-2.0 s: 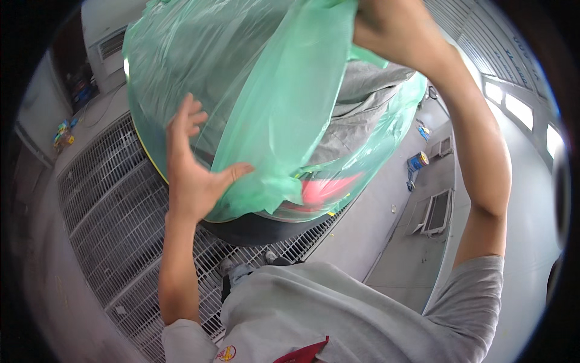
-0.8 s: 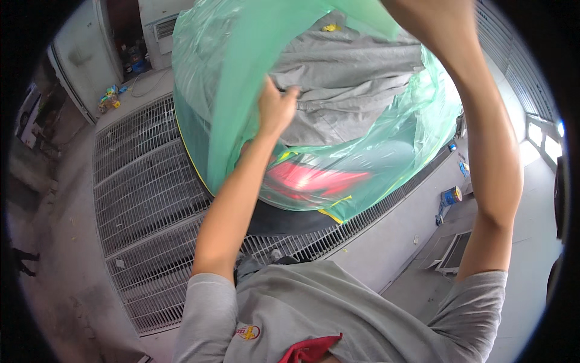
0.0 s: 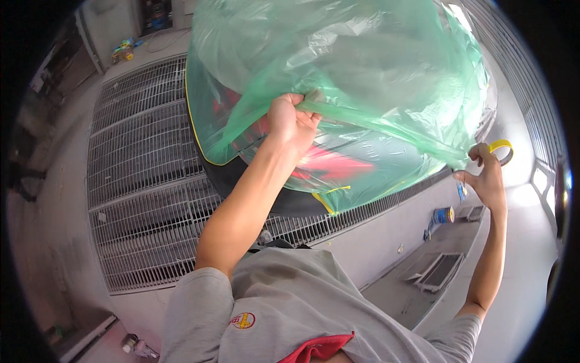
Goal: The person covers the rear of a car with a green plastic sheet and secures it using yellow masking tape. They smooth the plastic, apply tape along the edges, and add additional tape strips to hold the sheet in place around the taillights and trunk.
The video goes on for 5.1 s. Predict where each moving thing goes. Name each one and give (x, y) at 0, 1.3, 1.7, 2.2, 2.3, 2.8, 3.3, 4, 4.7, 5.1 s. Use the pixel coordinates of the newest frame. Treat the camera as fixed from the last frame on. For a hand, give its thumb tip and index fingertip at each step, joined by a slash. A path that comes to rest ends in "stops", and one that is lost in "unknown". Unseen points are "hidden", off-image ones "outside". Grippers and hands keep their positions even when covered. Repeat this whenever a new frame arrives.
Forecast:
yellow masking tape roll: (500, 152) (422, 124) (420, 134) (426, 122) (443, 123) (445, 115) (458, 141) (387, 152) (356, 141) (384, 147)
green plastic sheet: (349, 86) (347, 85) (340, 83) (355, 87) (361, 83) (368, 77) (345, 84) (343, 94) (352, 90) (352, 90)
left hand: (301, 96)/(307, 88) (339, 138)/(329, 120) (317, 128)/(322, 116) (304, 125)/(306, 128) (302, 120)/(304, 126) (299, 123)/(298, 126) (333, 131)/(330, 128) (341, 131)/(336, 123) (351, 137)/(345, 133) (344, 123)/(335, 125)
right hand: (456, 175)/(472, 158) (400, 136)/(401, 131) (401, 142)/(402, 137) (410, 126)/(414, 117) (407, 120)/(426, 108) (444, 101)/(444, 103) (466, 126)/(465, 128) (358, 149)/(363, 124) (352, 154)/(361, 120) (374, 162)/(364, 138)

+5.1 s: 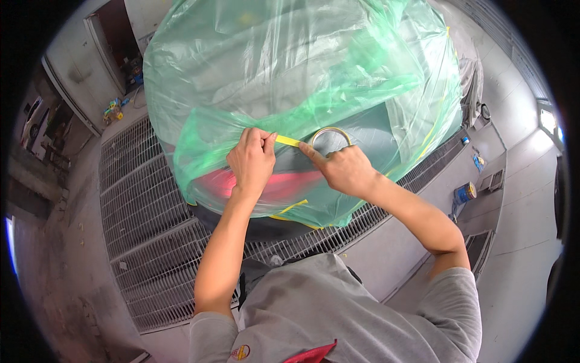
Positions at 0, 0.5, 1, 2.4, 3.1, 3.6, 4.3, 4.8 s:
yellow masking tape roll: (330, 144) (342, 144) (347, 158) (418, 132) (425, 78) (440, 111) (282, 167) (151, 217)
green plastic sheet: (304, 100) (304, 100) (304, 100) (304, 100) (311, 80) (334, 101) stops
yellow tape strip: (286, 141) (305, 141) (290, 137) stops
yellow tape strip: hidden hidden hidden (414, 126) (415, 75) (411, 71) (411, 71) hidden
left hand: (274, 135)/(263, 141) (298, 139)/(281, 139) (324, 155)/(311, 154) (328, 140)/(318, 124) (331, 154)/(319, 117) (341, 159)/(333, 122) (245, 222)/(241, 205) (122, 258)/(125, 259)
right hand: (325, 165)/(302, 143) (324, 158)/(321, 140) (342, 171)/(339, 141) (384, 122)/(384, 128) (394, 70)/(400, 74) (416, 88)/(421, 101) (251, 179)/(256, 184) (133, 236)/(140, 236)

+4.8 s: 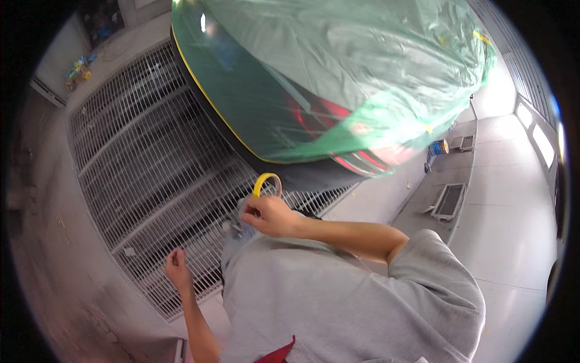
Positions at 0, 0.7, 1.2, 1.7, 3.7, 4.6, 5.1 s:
yellow masking tape roll: (267, 188) (122, 96) (145, 20) outside hidden hidden hidden
green plastic sheet: (254, 91) (254, 91) (254, 91) (254, 91) (291, 19) (257, 17) (232, 7)
left hand: (180, 251)/(181, 250) (105, 171)/(106, 173) (101, 108)/(103, 111) (123, 19)/(124, 21) outside outside outside
right hand: (244, 218)/(249, 215) (103, 120)/(110, 120) (127, 34)/(132, 36) outside unknown

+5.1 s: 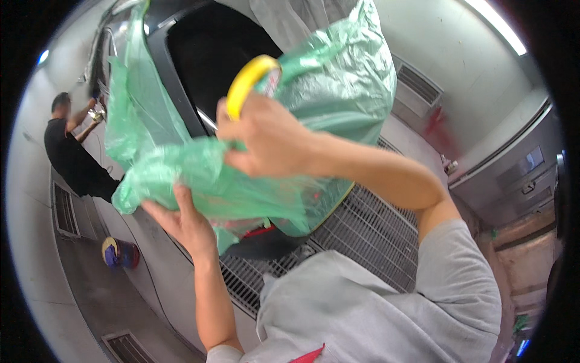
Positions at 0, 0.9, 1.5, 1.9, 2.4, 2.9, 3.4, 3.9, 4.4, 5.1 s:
yellow masking tape roll: (253, 85) outside outside outside outside outside outside (238, 10) (235, 46) (238, 47)
green plastic sheet: (263, 172) (284, 144) (285, 93) (320, 81) (311, 90) (296, 92) (291, 93) (306, 87) (298, 76) (291, 75)
left hand: (178, 175)/(150, 171) (135, 89)/(131, 76) (178, 41)/(166, 47) (301, 65)/(263, 38) (290, 39)/(282, 39) (274, 82)/(233, 75) (214, 41)/(203, 48) (189, 40)/(180, 48) (193, 35)/(185, 39) (204, 55)/(210, 52)
right hand: (231, 155)/(232, 137) (284, 1)/(277, 2) outside outside outside outside outside (199, 49)/(205, 33) (210, 71)/(207, 58) (235, 65)/(218, 33)

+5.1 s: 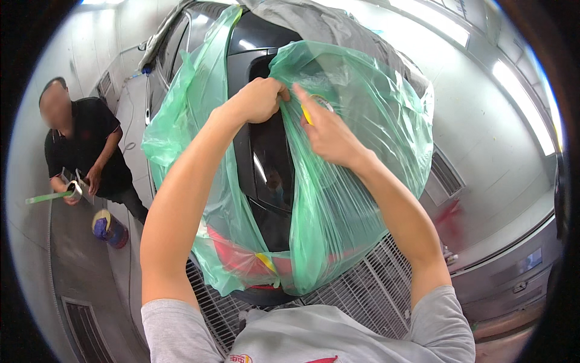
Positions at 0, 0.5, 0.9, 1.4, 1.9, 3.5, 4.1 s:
yellow masking tape roll: (314, 111) (297, 116) (328, 112) (325, 114) (317, 101) hidden hidden
green plastic sheet: (190, 118) (190, 118) (190, 118) (190, 118) (190, 118) (360, 182) (359, 162)
left hand: (277, 101)/(283, 99) (286, 105)/(279, 101) (272, 103)/(273, 96) (299, 137)/(295, 110) (304, 141)/(295, 116) (346, 351)/(353, 335) (444, 242)/(440, 236)
right hand: (304, 127)/(300, 86) (291, 127)/(286, 93) (319, 134)/(299, 117) (306, 138)/(307, 124) (299, 125)/(305, 94) outside (412, 33)/(409, 31)

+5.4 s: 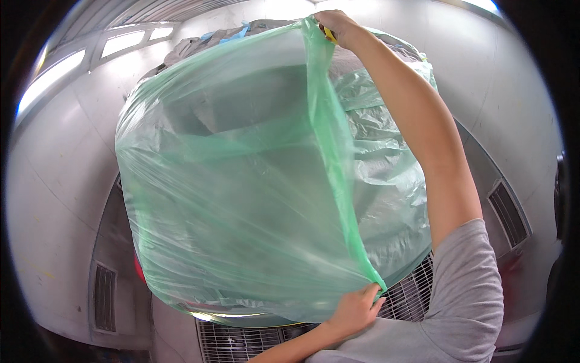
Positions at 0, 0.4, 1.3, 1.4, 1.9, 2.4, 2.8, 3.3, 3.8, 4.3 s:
yellow masking tape roll: (328, 34) (354, 36) (346, 26) (345, 25) (342, 22) (363, 21) (359, 35) (390, 10) hidden hidden
green plastic sheet: (240, 181) (235, 194) (318, 206) (321, 215) (298, 215) (291, 185) (281, 177) (384, 170) (339, 202) (325, 183)
left hand: (385, 299)/(380, 290) (384, 308)/(379, 301) (387, 291)/(381, 289) (387, 286)/(385, 288) (365, 271)/(352, 275) (361, 272)/(351, 278) (361, 277)/(360, 281) (431, 286)/(430, 287) (403, 252)/(407, 248) (400, 252)/(403, 253)
right hand: (311, 20)/(313, 25) (305, 53)/(319, 48) (325, 12)/(328, 9) (321, 18)/(323, 14) (309, 32)/(313, 30) (326, 22)/(330, 23) (322, 48)/(340, 50) outside (330, 20)/(339, 22) (329, 35)/(333, 37)

